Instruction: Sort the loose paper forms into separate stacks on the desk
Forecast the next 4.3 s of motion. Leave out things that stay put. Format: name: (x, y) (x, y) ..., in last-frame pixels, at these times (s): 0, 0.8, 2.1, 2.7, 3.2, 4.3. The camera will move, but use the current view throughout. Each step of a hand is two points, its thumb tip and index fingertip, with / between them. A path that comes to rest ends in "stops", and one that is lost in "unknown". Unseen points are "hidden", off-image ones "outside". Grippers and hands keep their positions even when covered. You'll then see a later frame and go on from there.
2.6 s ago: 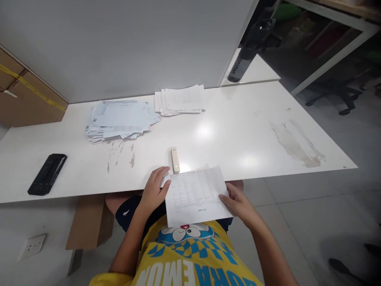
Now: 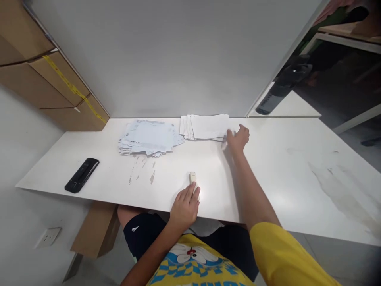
pale blue PONY form with blank face: (152, 134) (152, 134) (172, 139) (178, 143) (204, 141) (205, 210)
left hand: (197, 202)/(202, 187) (186, 185)/(187, 169) (176, 150)/(182, 146) (185, 159)/(193, 150) (181, 155)/(182, 141) (166, 202)/(160, 188)
right hand: (228, 131)/(234, 125) (208, 147)/(203, 142) (197, 149)/(195, 144) (195, 149)/(194, 147) (217, 145)/(219, 144) (231, 215)/(233, 208)

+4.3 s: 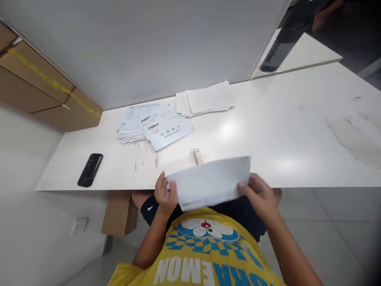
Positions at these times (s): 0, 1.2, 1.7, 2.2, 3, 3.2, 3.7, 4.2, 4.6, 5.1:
pale blue PONY form with blank face: (210, 183) (246, 179) hidden hidden (203, 102) stops
blue Testing Report papers: (168, 130) (168, 130) (168, 130) (168, 130) (166, 132) (166, 131) (165, 158) stops
cream stapler: (199, 157) (199, 157) (198, 161) (198, 163) stops
left hand: (171, 182)/(162, 170) (199, 176)/(208, 173) (203, 181)/(208, 173) (204, 182)/(208, 176) (147, 141)/(139, 140) (146, 133)/(144, 133) (151, 164)/(150, 168) (146, 169)/(145, 172) (143, 169)/(141, 169) (139, 170)/(134, 166)

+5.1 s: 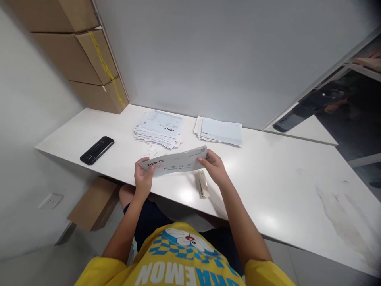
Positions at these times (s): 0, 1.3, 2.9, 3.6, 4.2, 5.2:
blue Testing Report papers: (175, 162) (240, 218) (222, 129) (227, 129) stops
blue PONY form with dense table: (162, 125) (162, 125) (162, 125) (167, 123) (190, 140) (205, 140)
left hand: (153, 165)/(147, 160) (200, 196)/(210, 186) (199, 202)/(206, 190) (172, 135)/(169, 127) (186, 148)/(187, 148) (178, 142)/(176, 135)
right hand: (199, 158)/(198, 156) (254, 207)/(250, 201) (239, 128)/(241, 122) (220, 147)/(215, 145) (214, 148)/(214, 140) (216, 149)/(219, 145)

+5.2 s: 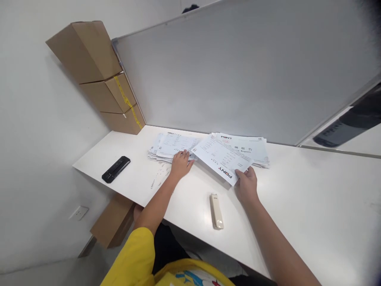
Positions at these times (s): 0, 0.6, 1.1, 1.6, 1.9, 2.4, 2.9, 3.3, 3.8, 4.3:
blue PONY form with dense table: (221, 159) (222, 157) (221, 157) (219, 161) (215, 160) (223, 168) (236, 168) (245, 267) (254, 271) (265, 261)
left hand: (192, 160)/(190, 152) (195, 162)/(190, 152) (188, 156)/(189, 156) (217, 180)/(223, 175) (217, 182)/(223, 175) (200, 167)/(191, 155) (194, 164)/(195, 160) (208, 184)/(215, 183) (215, 183)/(217, 184) (221, 192)/(224, 192)
right hand: (235, 169)/(240, 164) (236, 169)/(241, 163) (236, 168)/(240, 163) (231, 166)/(228, 162) (226, 170)/(225, 166) (243, 171)/(244, 162) (266, 181)/(265, 173) (278, 279)/(275, 270) outside/(295, 283) outside/(305, 277)

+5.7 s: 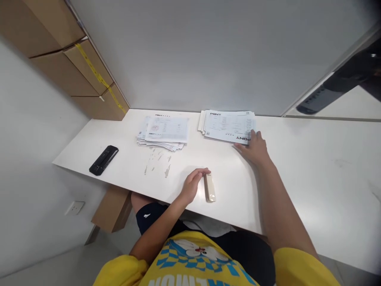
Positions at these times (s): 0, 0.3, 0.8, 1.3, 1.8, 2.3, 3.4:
blue PONY form with red stamp: (167, 130) (168, 129) (168, 136) (196, 156) (197, 151) (201, 155) (247, 234)
thin white table sheet: hidden hidden hidden (160, 151) (180, 148) stops
left hand: (203, 174)/(211, 175) (173, 143)/(173, 138) (173, 147)/(176, 147) (194, 164)/(195, 162) (180, 155)/(180, 145) (181, 153)/(173, 141) (212, 196)/(217, 185)
right hand: (237, 142)/(250, 130) (239, 138)/(251, 127) (240, 140)/(252, 129) (215, 156)/(223, 145) (217, 158)/(220, 152) (226, 157)/(229, 153) (276, 242)/(277, 245)

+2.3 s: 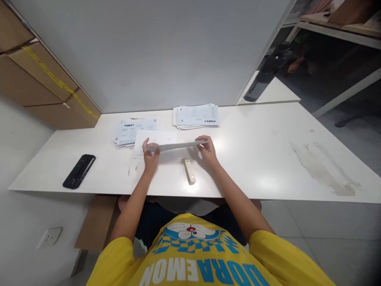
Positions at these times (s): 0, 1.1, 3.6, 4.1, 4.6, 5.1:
blue PONY form with red stamp: (177, 145) (222, 201) (196, 117) stops
thin white table sheet: (156, 139) (156, 139) (156, 139) (156, 139) (164, 145) (171, 140)
left hand: (160, 148)/(151, 140) (191, 179)/(195, 169) (199, 184)/(190, 162) (168, 166)/(165, 154) (148, 154)/(141, 144) (143, 143)/(141, 136)
right hand: (198, 144)/(200, 141) (244, 202)/(246, 205) (205, 129)/(211, 117) (211, 133)/(217, 123) unknown

